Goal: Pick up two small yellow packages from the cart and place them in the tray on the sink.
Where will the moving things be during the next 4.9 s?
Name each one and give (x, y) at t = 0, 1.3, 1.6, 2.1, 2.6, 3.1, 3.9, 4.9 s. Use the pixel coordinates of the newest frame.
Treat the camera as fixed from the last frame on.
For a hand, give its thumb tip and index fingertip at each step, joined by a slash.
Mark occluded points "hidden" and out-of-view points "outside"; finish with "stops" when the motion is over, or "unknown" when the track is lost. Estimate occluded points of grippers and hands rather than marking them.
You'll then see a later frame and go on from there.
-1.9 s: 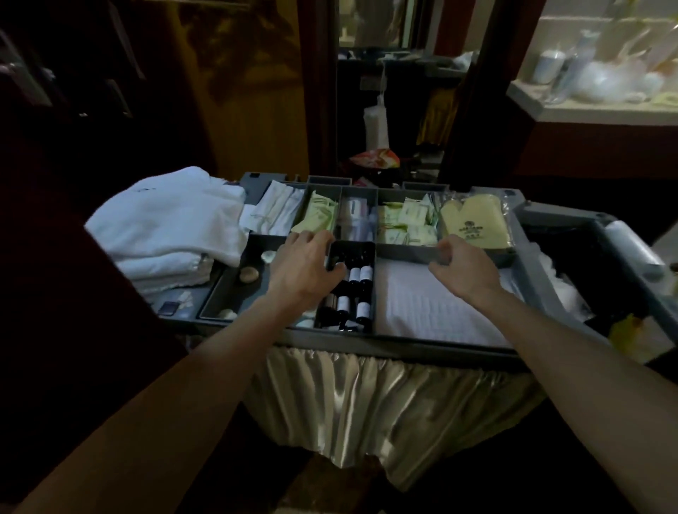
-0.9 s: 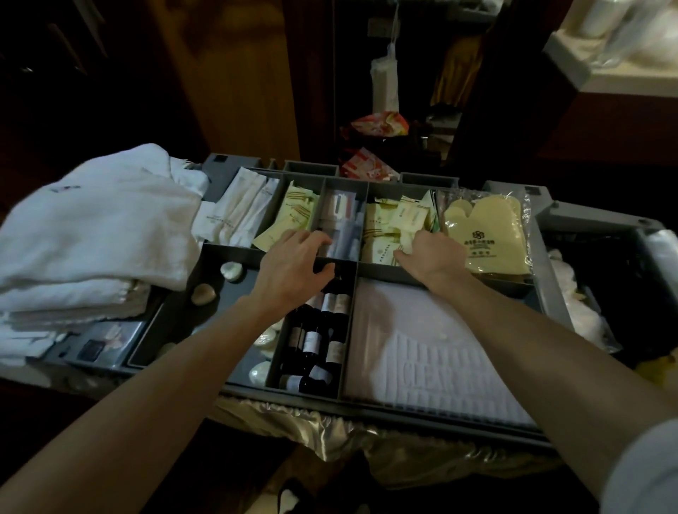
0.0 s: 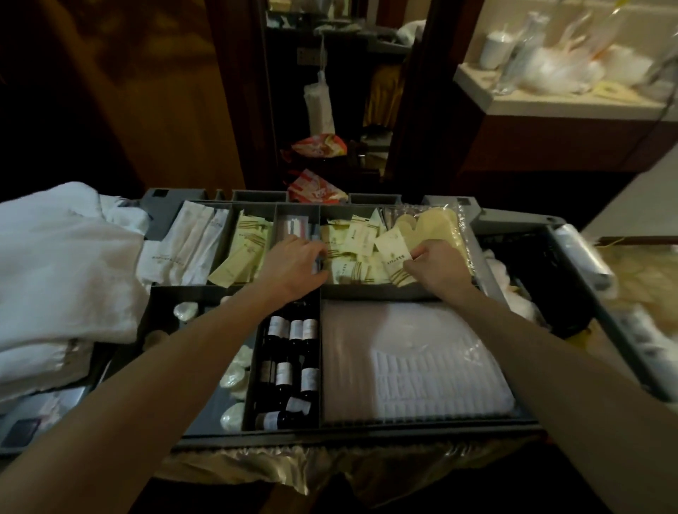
small yellow striped packet: (394, 255) (404, 283) (379, 278) (322, 366) outside hidden hidden hidden
small yellow striped packet: hidden (358, 260) (328, 252) (205, 391) hidden hidden hidden hidden
left hand: (328, 269)/(324, 250) (348, 264)/(343, 255) (327, 256)/(317, 254) (188, 398)/(184, 391) unknown
right hand: (406, 263)/(411, 262) (406, 297)/(407, 286) (383, 286)/(381, 283) (332, 371)/(334, 364) outside unknown

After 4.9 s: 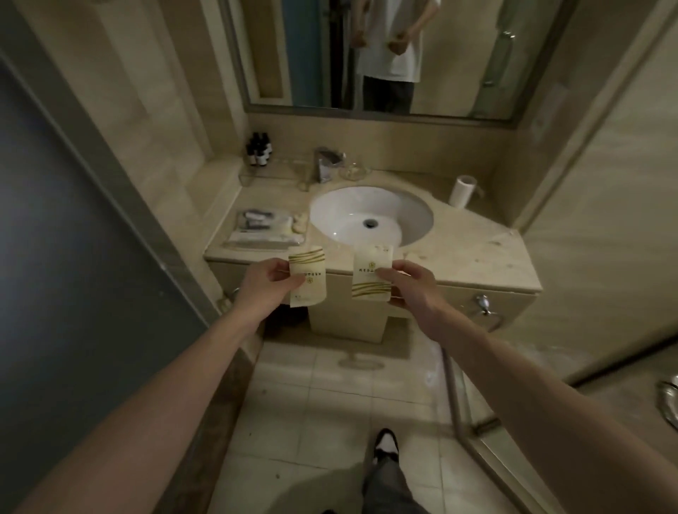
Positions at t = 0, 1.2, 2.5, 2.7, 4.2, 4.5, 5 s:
small yellow striped packet: (372, 273) (295, 204) (293, 214) (291, 213) (288, 214) (291, 212) hidden
small yellow striped packet: (307, 277) (261, 210) (270, 208) (268, 209) (276, 212) hidden hidden
left hand: (304, 275)/(300, 270) (258, 212)/(258, 205) (266, 209)/(265, 206) (264, 208)/(263, 208) (274, 217)/(275, 212) (281, 200)/(282, 196) (353, 186)/(352, 181)
right hand: (376, 271)/(381, 273) (300, 211)/(304, 212) (300, 217)/(309, 216) (295, 218)/(302, 210) (293, 214)/(290, 214) (309, 199)/(309, 196) (381, 210)/(390, 198)

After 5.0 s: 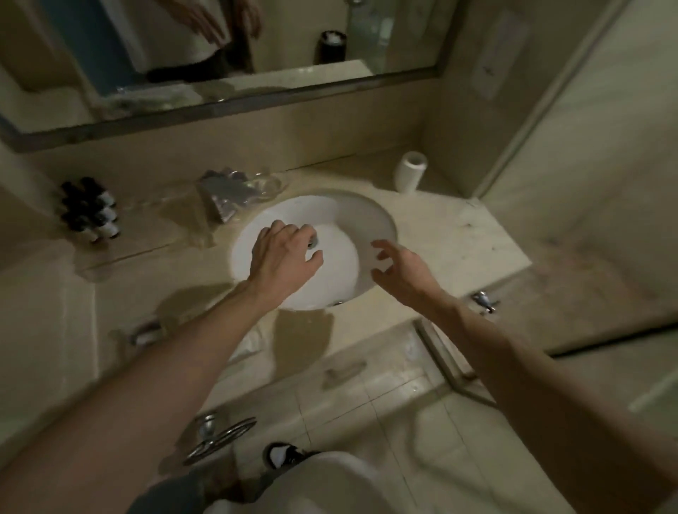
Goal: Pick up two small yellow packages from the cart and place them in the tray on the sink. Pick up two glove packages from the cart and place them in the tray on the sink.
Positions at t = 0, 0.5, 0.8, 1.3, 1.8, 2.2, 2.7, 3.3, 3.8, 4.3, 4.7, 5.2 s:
left hand: (318, 251)/(309, 239) (658, 341)/(639, 308) outside unknown
right hand: (373, 272)/(372, 244) outside outside unknown

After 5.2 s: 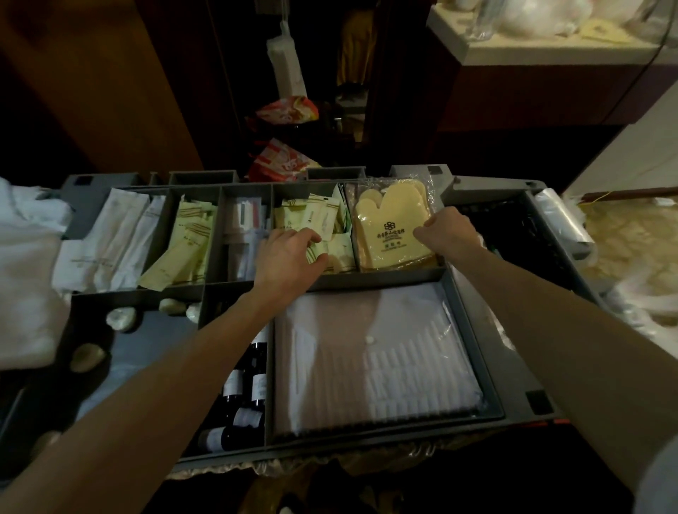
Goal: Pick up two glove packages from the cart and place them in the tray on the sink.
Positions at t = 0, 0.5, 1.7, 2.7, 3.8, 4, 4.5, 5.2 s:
yellow glove in clear wrapper: (394, 226) (411, 227) (437, 232) (430, 255) (402, 312) (412, 340) outside hidden
yellow glove in clear wrapper: hidden (390, 196) (387, 217) (377, 222) (294, 261) (288, 303) outside outside
left hand: (324, 253)/(315, 236) (321, 260)/(312, 248) (367, 229)/(357, 226) (369, 231)/(362, 223) (270, 252)/(271, 246) (256, 286)/(254, 287) outside outside
right hand: (414, 231)/(427, 233) (435, 234)/(446, 233) (457, 245)/(460, 236) (453, 256)/(461, 253) (419, 318)/(419, 305) (431, 354)/(430, 333) outside unknown

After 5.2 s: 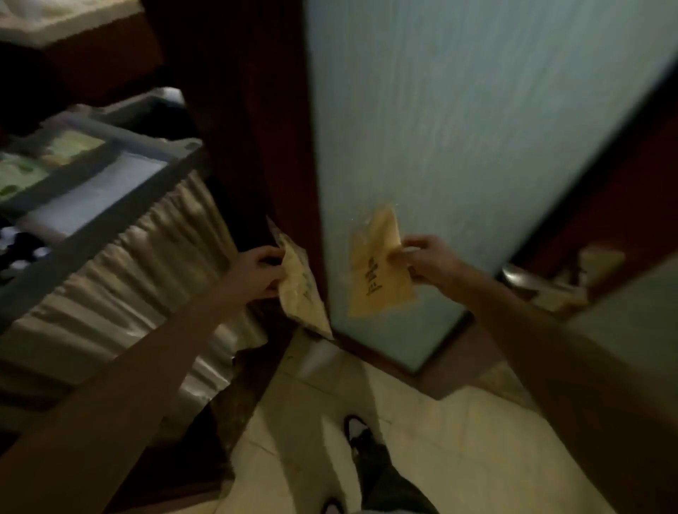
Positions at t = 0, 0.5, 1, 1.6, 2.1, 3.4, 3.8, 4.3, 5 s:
yellow glove in clear wrapper: (378, 265) outside outside outside outside outside outside outside outside
yellow glove in clear wrapper: (302, 288) (568, 435) outside outside outside outside outside outside hidden
left hand: (287, 273)/(289, 260) (559, 414)/(572, 389) outside outside outside outside outside outside outside
right hand: (389, 259)/(388, 253) outside outside unknown

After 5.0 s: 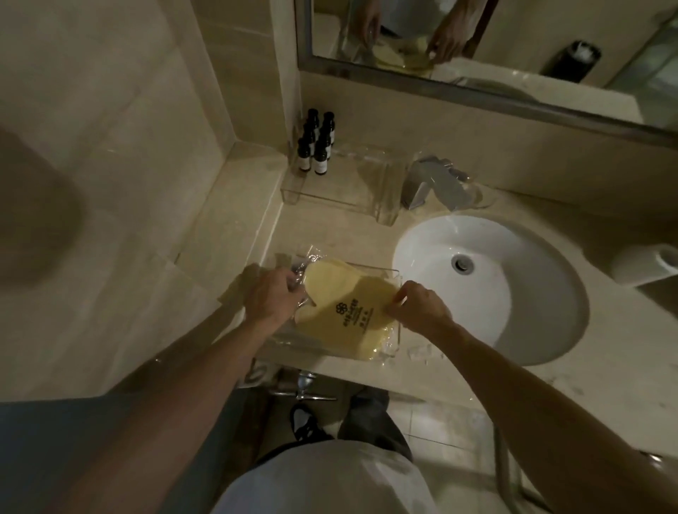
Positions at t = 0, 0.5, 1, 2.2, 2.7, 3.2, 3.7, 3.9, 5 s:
yellow glove in clear wrapper: (347, 308) (349, 306) (349, 305) (344, 303) (343, 302) (339, 301) (339, 301) (339, 302) (336, 269)
clear acrylic amenity tray: (337, 312) (337, 312) (337, 312) (337, 312) (337, 312) (337, 312) (337, 312) (331, 306) (331, 273)
left hand: (303, 285)/(297, 280) (305, 273)/(301, 276) (304, 285)/(301, 285) (298, 281)/(280, 279) (311, 325)/(323, 273) (307, 326)/(321, 274) (311, 293)/(298, 269) (306, 292)/(291, 275) (310, 257)/(295, 242)
right hand: (389, 308)/(399, 302) (391, 307)/(400, 297) (387, 296)/(405, 296) (390, 298)/(399, 278) (359, 345)/(359, 289) (361, 335)/(359, 277) (361, 335)/(372, 272) (369, 303)/(379, 276) (372, 272)/(381, 248)

